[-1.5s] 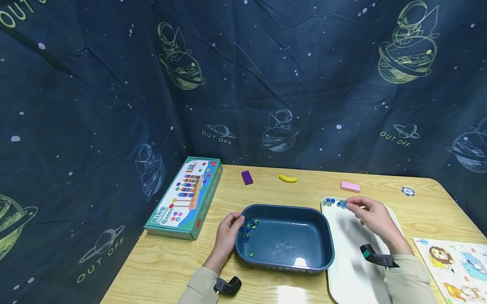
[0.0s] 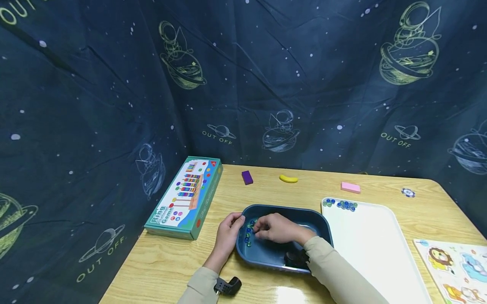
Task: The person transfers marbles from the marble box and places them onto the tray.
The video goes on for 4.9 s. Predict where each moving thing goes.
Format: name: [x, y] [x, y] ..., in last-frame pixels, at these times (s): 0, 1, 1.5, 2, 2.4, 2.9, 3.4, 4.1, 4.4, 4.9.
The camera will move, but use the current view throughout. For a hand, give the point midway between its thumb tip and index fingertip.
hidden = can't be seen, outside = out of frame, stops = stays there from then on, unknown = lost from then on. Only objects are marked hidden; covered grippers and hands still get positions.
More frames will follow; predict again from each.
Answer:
green glass marble: [248, 245] [250, 249] [250, 252] [269, 233] [305, 221] [348, 210] [364, 216] [361, 222] [355, 212] [355, 212]
right hand: [248, 233] [244, 259] [245, 248] [263, 230] [297, 219] [337, 210] [353, 215] [350, 220] [349, 210] [286, 207]

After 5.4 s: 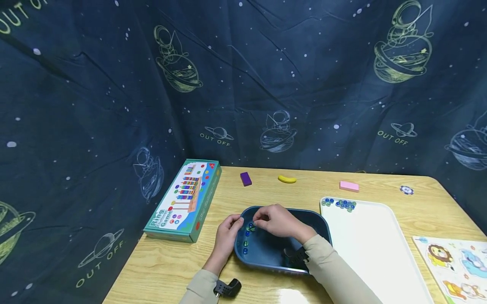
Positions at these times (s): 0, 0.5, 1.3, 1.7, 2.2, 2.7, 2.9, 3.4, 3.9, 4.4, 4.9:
blue glass marble: [245, 251] [245, 251] [247, 244] [248, 240] [288, 207] [338, 204] [351, 206] [353, 217] [352, 218] [358, 206] [358, 206]
right hand: [247, 222] [241, 241] [245, 260] [245, 238] [281, 207] [330, 204] [342, 205] [344, 215] [344, 216] [345, 207] [291, 203]

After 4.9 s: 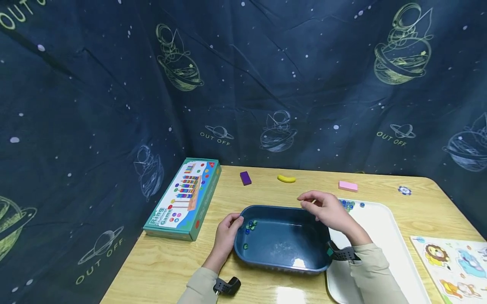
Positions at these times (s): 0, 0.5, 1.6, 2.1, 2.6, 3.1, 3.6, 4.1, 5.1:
green glass marble: [246, 247] [246, 247] hidden [273, 221] [327, 204] [353, 207] [349, 216] [348, 210] [348, 210]
right hand: [291, 202] [242, 232] [243, 256] [267, 221] [319, 205] [343, 206] [339, 215] [339, 208] [246, 222]

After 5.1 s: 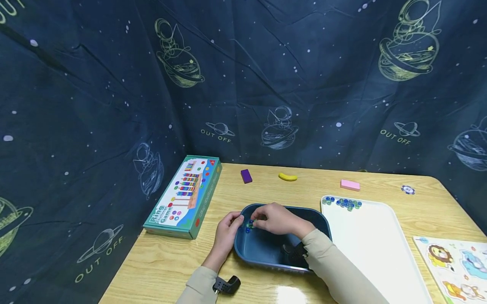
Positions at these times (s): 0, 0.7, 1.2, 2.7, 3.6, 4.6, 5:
green glass marble: hidden hidden [253, 232] [341, 204] [363, 217] [355, 210] [355, 210]
right hand: [246, 221] [244, 230] [247, 231] [332, 203] [354, 216] [270, 213] [244, 222]

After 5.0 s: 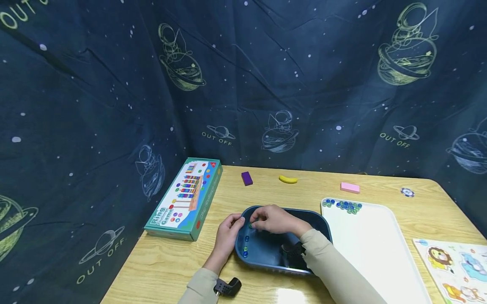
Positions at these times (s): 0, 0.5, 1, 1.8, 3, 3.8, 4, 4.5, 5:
green glass marble: [246, 248] [246, 248] [250, 243] [257, 233] [359, 210] [361, 217] stops
right hand: [245, 224] [240, 245] [245, 259] [253, 232] [348, 211] [352, 216] [352, 209] [320, 205] [270, 216]

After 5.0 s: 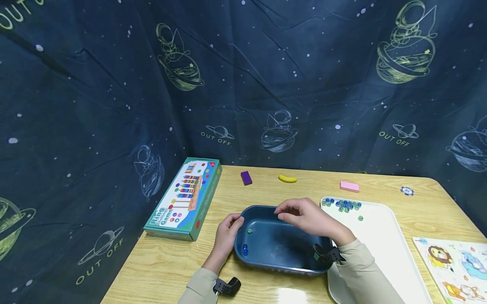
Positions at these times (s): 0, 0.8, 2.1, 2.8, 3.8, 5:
blue glass marble: [245, 253] [245, 253] hidden [268, 227] [349, 205] [370, 218]
right hand: [269, 215] [243, 228] [248, 258] [261, 226] [339, 205] [361, 216]

